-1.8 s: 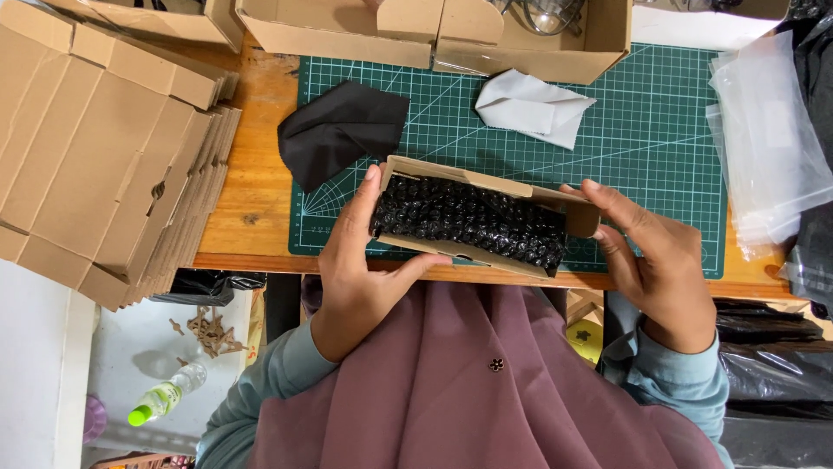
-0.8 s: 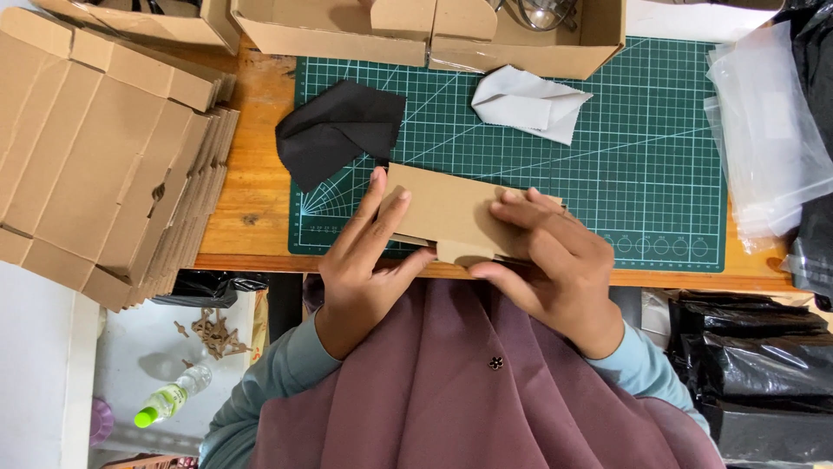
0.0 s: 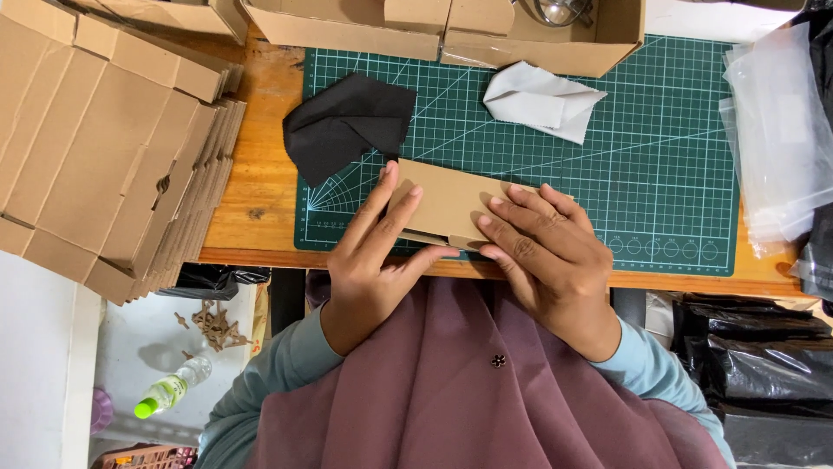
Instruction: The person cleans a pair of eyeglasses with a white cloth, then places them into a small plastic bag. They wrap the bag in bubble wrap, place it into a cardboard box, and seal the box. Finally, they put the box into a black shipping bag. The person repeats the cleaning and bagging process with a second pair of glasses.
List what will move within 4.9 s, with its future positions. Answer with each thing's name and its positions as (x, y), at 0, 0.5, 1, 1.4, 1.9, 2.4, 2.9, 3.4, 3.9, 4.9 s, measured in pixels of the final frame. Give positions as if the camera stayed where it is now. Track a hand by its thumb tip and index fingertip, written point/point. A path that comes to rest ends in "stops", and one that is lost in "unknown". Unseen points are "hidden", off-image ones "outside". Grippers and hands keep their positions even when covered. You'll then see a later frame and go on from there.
small brown cardboard box: (479, 212) (480, 212) (481, 212) (480, 211) (481, 211) (478, 214) (485, 213) (566, 209) (638, 153) (687, 233)
left hand: (458, 248)/(418, 193) (459, 254)/(418, 195) (456, 240)/(418, 195) (451, 240)/(420, 195) (447, 238)/(421, 199) (444, 239)/(437, 210) (435, 238)/(446, 211) (497, 237)/(518, 212) (829, 272)/outside unknown
right hand: (486, 245)/(483, 219) (473, 248)/(478, 223) (483, 238)/(475, 227) (480, 235)/(474, 228) (472, 234)/(473, 232) (474, 250)/(472, 234) (494, 255)/(474, 233) (575, 256)/(583, 199) (665, 259)/(672, 243) (652, 256)/(692, 215)

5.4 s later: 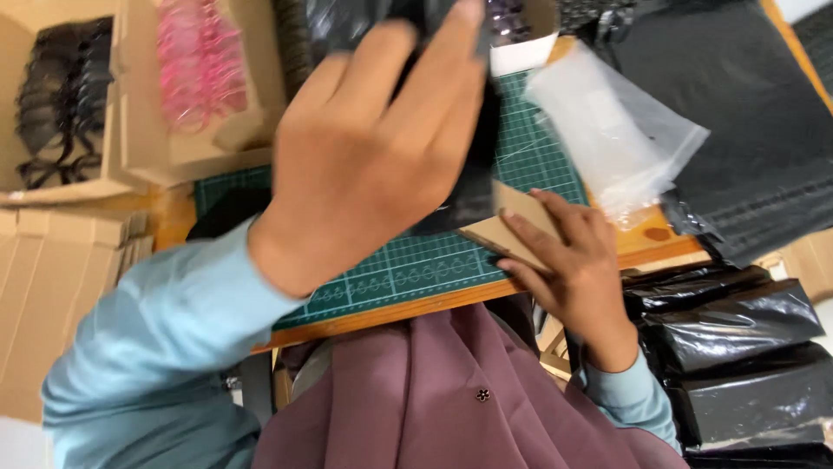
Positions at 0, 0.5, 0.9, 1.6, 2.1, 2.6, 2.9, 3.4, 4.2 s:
small brown cardboard box: (510, 224) (507, 221) (501, 242) (476, 211) (485, 236) (474, 267) (535, 320) (576, 360) (532, 299)
black plastic shipping bag: (436, 117) (393, 167) (727, 128) (645, 164) (528, 128) (493, 132) (469, 169) (473, 191) (441, 197)
left hand: (476, 57)/(450, 73) (397, 109)/(390, 92) (700, 43)/(778, 12) (653, 129)/(638, 152) (507, 101)/(517, 89) (416, 145)/(449, 134) (387, 206)/(397, 244) (437, 271)/(429, 307) (447, 293)/(472, 271)
right hand: (501, 259)/(510, 211) (498, 247)/(499, 214) (482, 255)/(500, 232) (478, 251)/(494, 217) (476, 260)/(482, 215) (502, 297)/(496, 248) (577, 355)/(551, 295) (635, 412)/(598, 341) (522, 337)/(526, 270)

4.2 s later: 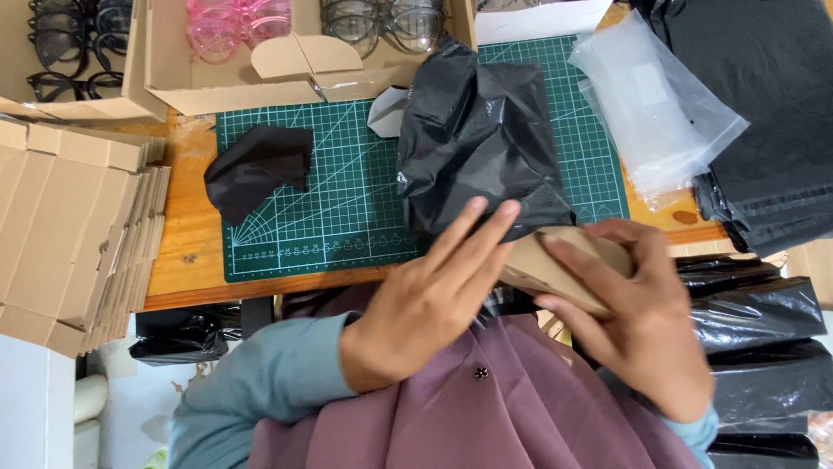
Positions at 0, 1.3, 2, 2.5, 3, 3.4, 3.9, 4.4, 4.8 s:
black plastic shipping bag: (482, 156) (399, 223) (371, 216) (392, 220) (396, 209) (395, 190) (391, 187) (395, 197) (401, 200)
left hand: (476, 254)/(506, 234) (397, 279)/(375, 221) (408, 317)/(398, 227) (347, 227)/(330, 187) (312, 137)/(298, 96) (285, 127)/(250, 88) (350, 294)/(349, 215) (337, 294)/(355, 228) (323, 286)/(343, 221)
right hand: (548, 303)/(561, 238) (469, 318)/(458, 282) (460, 271)/(440, 256) (491, 229)/(471, 185) (499, 116)/(494, 96) (498, 96)/(508, 61) (398, 279)/(380, 232) (416, 279)/(405, 207) (448, 270)/(427, 211)

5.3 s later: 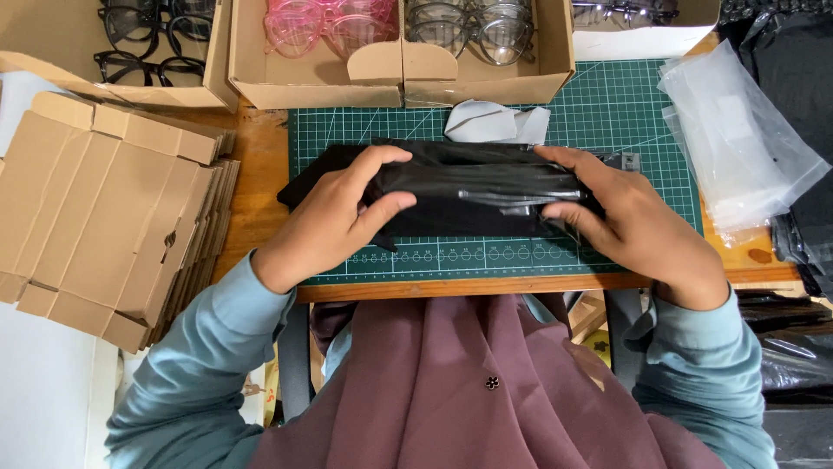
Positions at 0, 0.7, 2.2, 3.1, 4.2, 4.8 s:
black plastic shipping bag: (488, 189) (514, 192) (714, 254) outside outside hidden
left hand: (409, 205)/(408, 165) (472, 253)/(481, 130) (643, 312)/(660, 222) (639, 389)/(701, 355) (495, 277)/(541, 226) (449, 160)/(452, 151)
right hand: (552, 212)/(537, 153) (575, 178)/(581, 131) (702, 346)/(745, 277) outside (714, 247)/(752, 216) (200, 24)/(194, 17)

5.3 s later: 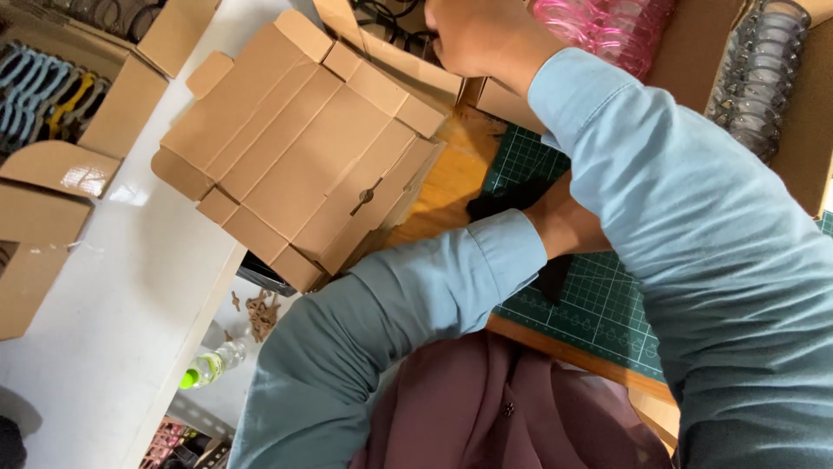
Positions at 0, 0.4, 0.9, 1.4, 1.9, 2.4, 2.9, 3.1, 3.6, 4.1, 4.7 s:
black-framed eyeglasses: (397, 29) (524, 89) (779, 209) (774, 231) (819, 226) (813, 252) outside outside outside outside outside
left hand: (662, 224)/(659, 218) (667, 234)/(662, 225) (704, 210)/(742, 181) (718, 204)/(735, 194) (737, 202)/(742, 194) (743, 218)/(758, 216) (735, 237)/(804, 231) (717, 199)/(800, 205) (719, 188)/(790, 198) (725, 182)/(746, 196) (733, 174)/(768, 149)

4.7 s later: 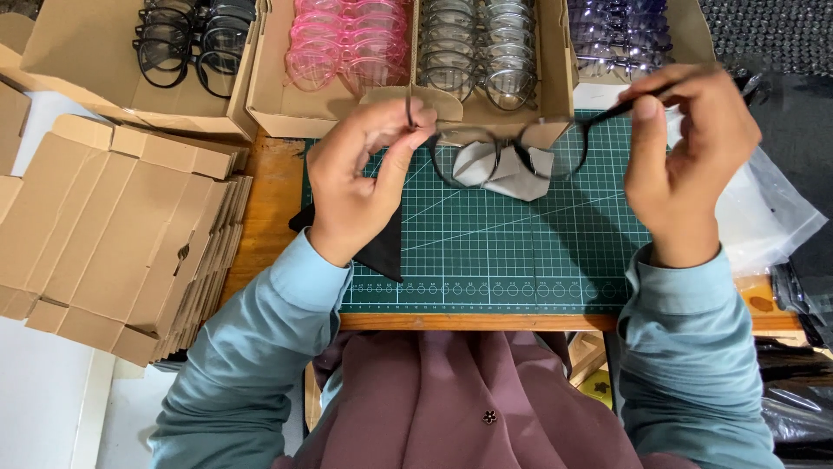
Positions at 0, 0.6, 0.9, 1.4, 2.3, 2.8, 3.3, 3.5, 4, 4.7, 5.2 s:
black-framed eyeglasses: (508, 147) (502, 146) (506, 149) (501, 156) (487, 155) (469, 163) (484, 166) (491, 163) (493, 184) (491, 185) (472, 137)
white cleaning cloth: (504, 171) (504, 171) (504, 171) (504, 171) (504, 171) (504, 171) (504, 171) (504, 171) (504, 171) (504, 171) (478, 168)
left hand: (411, 134)/(412, 107) (388, 111)/(398, 83) (396, 125)/(397, 77) (468, 219)/(453, 178) (411, 125)/(384, 90) (397, 180)/(390, 195) (409, 186)/(401, 199) (417, 167)/(404, 160) (391, 135)/(399, 78) (396, 144)/(390, 88) (394, 141)/(383, 101)
right hand: (648, 98)/(635, 100) (594, 124)/(582, 65) (594, 114)/(592, 58) (568, 179)/(564, 161) (611, 175)/(597, 169) (600, 221)/(599, 213) (620, 233)/(619, 223) (635, 186)/(628, 180) (588, 120)/(584, 78) (609, 107)/(604, 69) (485, 188)/(468, 158)

